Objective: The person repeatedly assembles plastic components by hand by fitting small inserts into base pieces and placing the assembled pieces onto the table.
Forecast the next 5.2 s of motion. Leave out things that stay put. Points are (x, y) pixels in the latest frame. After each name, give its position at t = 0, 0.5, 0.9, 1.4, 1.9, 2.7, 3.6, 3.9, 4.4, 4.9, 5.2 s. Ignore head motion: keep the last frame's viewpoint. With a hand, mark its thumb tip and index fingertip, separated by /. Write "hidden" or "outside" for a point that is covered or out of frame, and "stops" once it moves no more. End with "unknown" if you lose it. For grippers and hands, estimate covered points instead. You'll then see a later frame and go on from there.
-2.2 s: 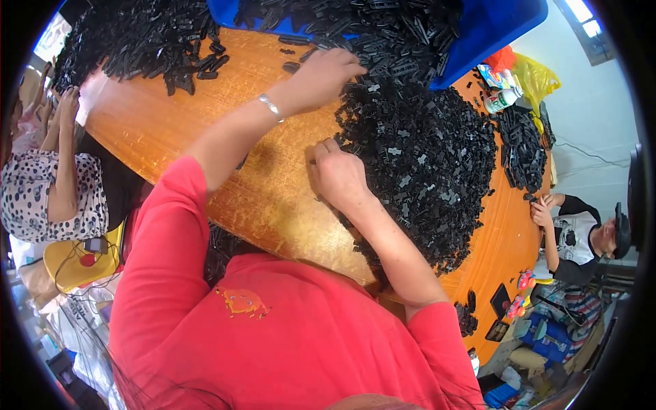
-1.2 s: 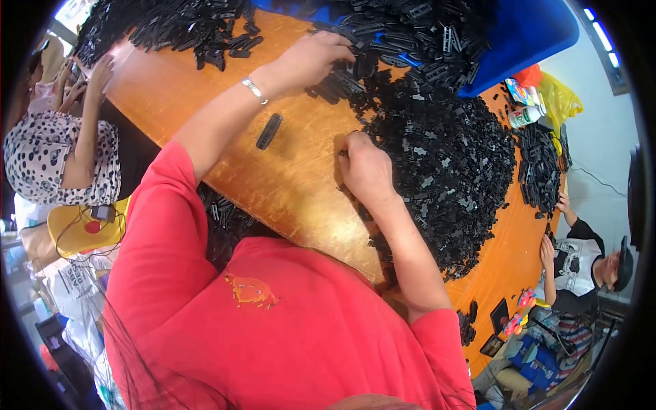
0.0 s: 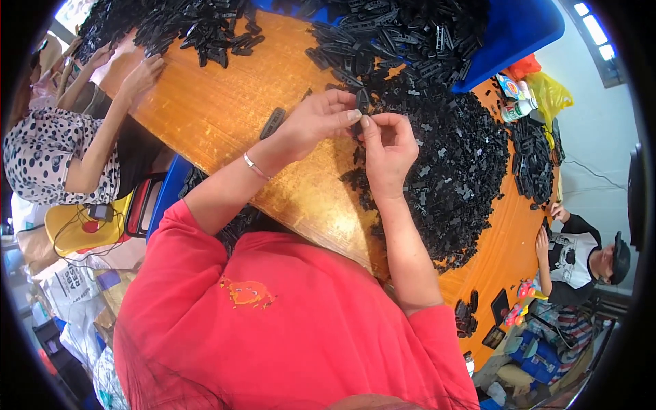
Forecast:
black oblong plastic base: (362, 105) (352, 110) (342, 106) (324, 125) (317, 138) (262, 127) stops
black oblong plastic base: hidden hidden hidden hidden (339, 96) (339, 96) (349, 119) (343, 121) (339, 119) stops
small black plastic insert: (366, 116) (365, 112) (356, 117) (343, 125) hidden hidden hidden hidden hidden hidden hidden
left hand: (352, 111)/(359, 105) (349, 113)/(357, 99) (339, 103)/(351, 98) (338, 107)/(348, 117) (323, 146)/(336, 130) (309, 91)/(311, 81) (338, 116)/(345, 115) (335, 116)/(345, 115) (331, 119)/(345, 108) (339, 130)/(348, 108) (339, 133)/(345, 113)
right hand: (364, 119)/(373, 121) (364, 121)/(370, 118) (361, 125)/(367, 121) (355, 132)/(355, 129) (327, 152)/(341, 141) (319, 127)/(320, 123) (353, 127)/(362, 125) (345, 130)/(355, 129) (354, 132)/(357, 126) (350, 129)/(355, 125) (342, 135)/(349, 132)

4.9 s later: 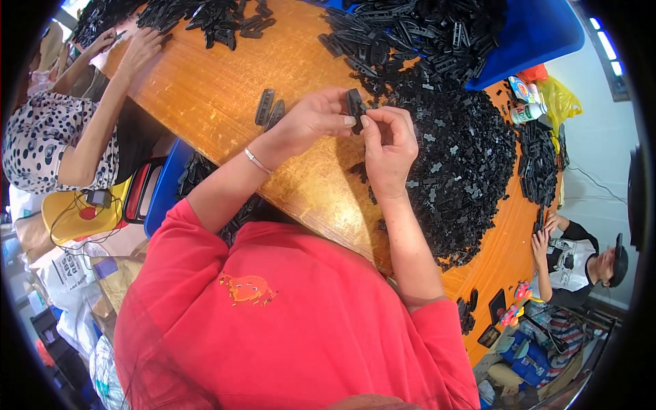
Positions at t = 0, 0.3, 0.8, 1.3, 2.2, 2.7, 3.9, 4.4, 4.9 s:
black oblong plastic base: (356, 111) (351, 107) (330, 104) (303, 129) stops
black oblong plastic base: hidden hidden hidden hidden (344, 65) (353, 69) (345, 86) (326, 112) (333, 139)
left hand: (352, 120)/(362, 98) (352, 123)/(358, 103) (336, 115)/(338, 110) (320, 74)/(323, 63) (349, 80)/(354, 69) (358, 79)/(361, 71) (349, 98)/(355, 82) (336, 105)/(342, 104) (360, 71)/(366, 60)
right hand: (364, 120)/(369, 116) (355, 125)/(362, 123) (331, 125)/(343, 124) (363, 77)/(363, 76) (360, 80)/(364, 75) (368, 84)/(373, 80) (346, 106)/(358, 102) (334, 122)/(347, 121) (368, 100)/(369, 95)

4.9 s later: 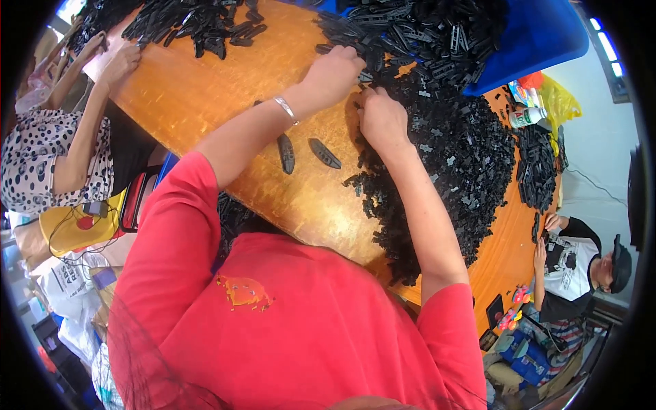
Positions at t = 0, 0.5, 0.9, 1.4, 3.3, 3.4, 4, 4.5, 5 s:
black oblong plastic base: (363, 75) (356, 83) (357, 99) (361, 97) (311, 132) (304, 131) (295, 147) stops
black oblong plastic base: hidden hidden hidden hidden hidden hidden hidden (332, 80) (346, 97)
left hand: (355, 78)/(361, 67) (349, 91)/(350, 81) (355, 98)/(363, 85) (354, 105)/(368, 82) (312, 135)/(322, 125) (307, 137)/(316, 129) (332, 50)/(338, 39) (323, 80)/(324, 71) (345, 97)/(347, 92)
right hand: (363, 109)/(364, 103) (364, 118)/(372, 112) (364, 108)/(376, 107) (371, 110)/(378, 106) (364, 135)/(365, 124) (370, 137)/(370, 123) (357, 146)/(355, 137) (358, 149)/(357, 142) (361, 107)/(371, 103)

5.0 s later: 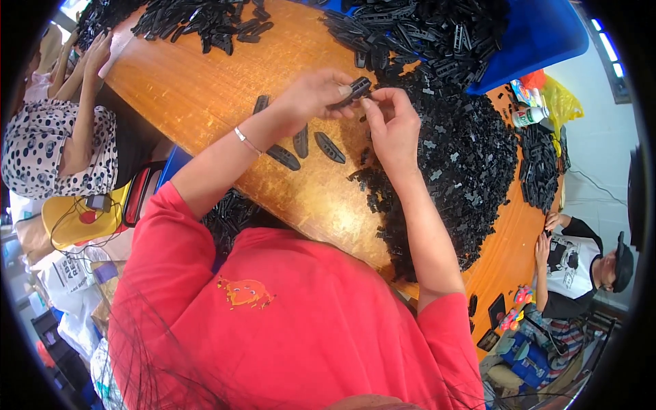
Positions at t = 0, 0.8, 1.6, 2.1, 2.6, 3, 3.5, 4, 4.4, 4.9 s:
black oblong plastic base: (350, 93) (348, 91) (340, 104) (333, 111) (326, 116) (312, 123) stops
black oblong plastic base: hidden hidden hidden hidden hidden hidden (353, 50) (353, 74) (349, 78) (357, 94)
small black plastic insert: (367, 94) (360, 95) (350, 103) hidden hidden hidden hidden hidden hidden hidden
small black plastic insert: hidden hidden hidden hidden hidden hidden (345, 98) (368, 80) (366, 84) (369, 85)
left hand: (349, 93)/(350, 88) (343, 83)/(357, 80) (344, 85)/(354, 97) (343, 114)/(350, 108) (325, 123)/(335, 111) (330, 81)/(332, 72) (344, 53)/(347, 42) (356, 85)/(361, 72) (358, 88)/(361, 76) (354, 93)/(368, 83)
right hand: (365, 103)/(374, 99) (365, 105)/(371, 101) (361, 113)/(361, 108) (353, 122)/(358, 114) (332, 133)/(344, 123) (352, 97)/(350, 87) (351, 108)/(354, 99) (374, 91)/(378, 86) stops

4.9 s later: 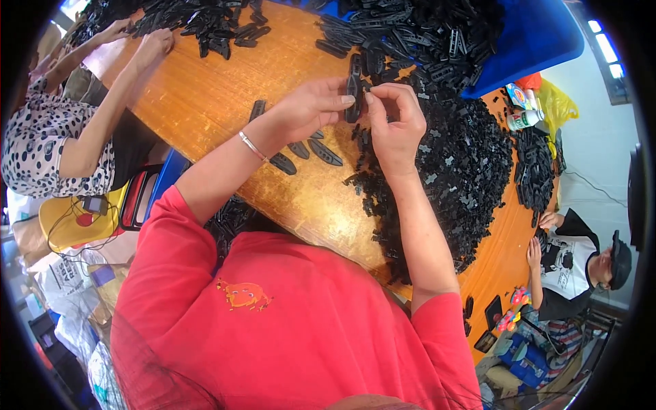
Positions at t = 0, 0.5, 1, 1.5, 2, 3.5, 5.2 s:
black oblong plastic base: (354, 98) (351, 92) (334, 108) (313, 121) (292, 135) stops
black oblong plastic base: (356, 65) (356, 65) (356, 65) (356, 65) (356, 69) (356, 87) (310, 93)
left hand: (351, 98)/(365, 88) (347, 93)/(354, 79) (337, 118)/(345, 97) (308, 115)/(314, 101) (350, 64)/(360, 59) (350, 79)/(361, 77) (321, 90)/(327, 79)
right hand: (370, 96)/(374, 92) (361, 102)/(367, 99) (326, 127)/(345, 125) (365, 99)/(369, 99) (369, 101)/(369, 97) (370, 89)/(377, 86) (349, 113)/(358, 109)

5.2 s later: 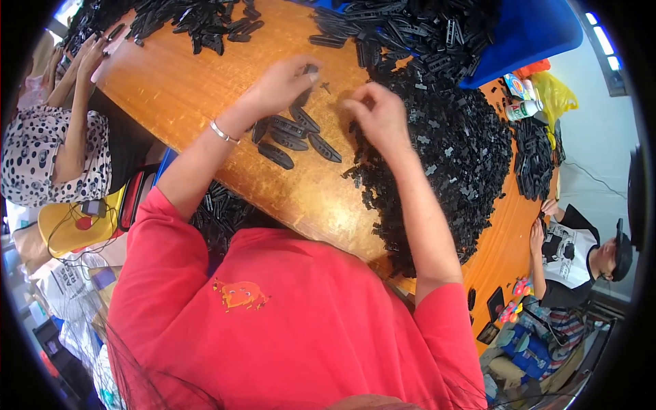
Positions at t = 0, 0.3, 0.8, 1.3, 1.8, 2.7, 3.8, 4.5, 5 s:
black oblong plastic base: (305, 86) (314, 115) stops
black oblong plastic base: (327, 41) (327, 41) (332, 42) (330, 66) (338, 68) (339, 76) (291, 103) stops
black oblong plastic base: hidden hidden hidden hidden hidden hidden hidden (332, 37) (343, 67)
small black plastic insert: hidden hidden hidden (350, 105) (352, 83) (347, 81) hidden hidden hidden
small black plastic insert: hidden hidden hidden hidden hidden hidden hidden (355, 122) (361, 75)
left hand: (317, 83)/(322, 72) (309, 93)/(309, 90) (324, 43)/(330, 31) (321, 69)/(317, 59) (324, 71)/(325, 58) (342, 90)/(349, 74) (294, 89)/(295, 91) (324, 38)/(327, 29) (341, 55)/(345, 63)
right hand: (346, 105)/(355, 101) (370, 108)/(369, 99) (369, 111)/(362, 106) (353, 113)/(364, 107) (354, 91)/(361, 87) (356, 89)/(358, 83) (359, 134)/(354, 127) (357, 124)/(358, 118) (366, 82)/(372, 79)

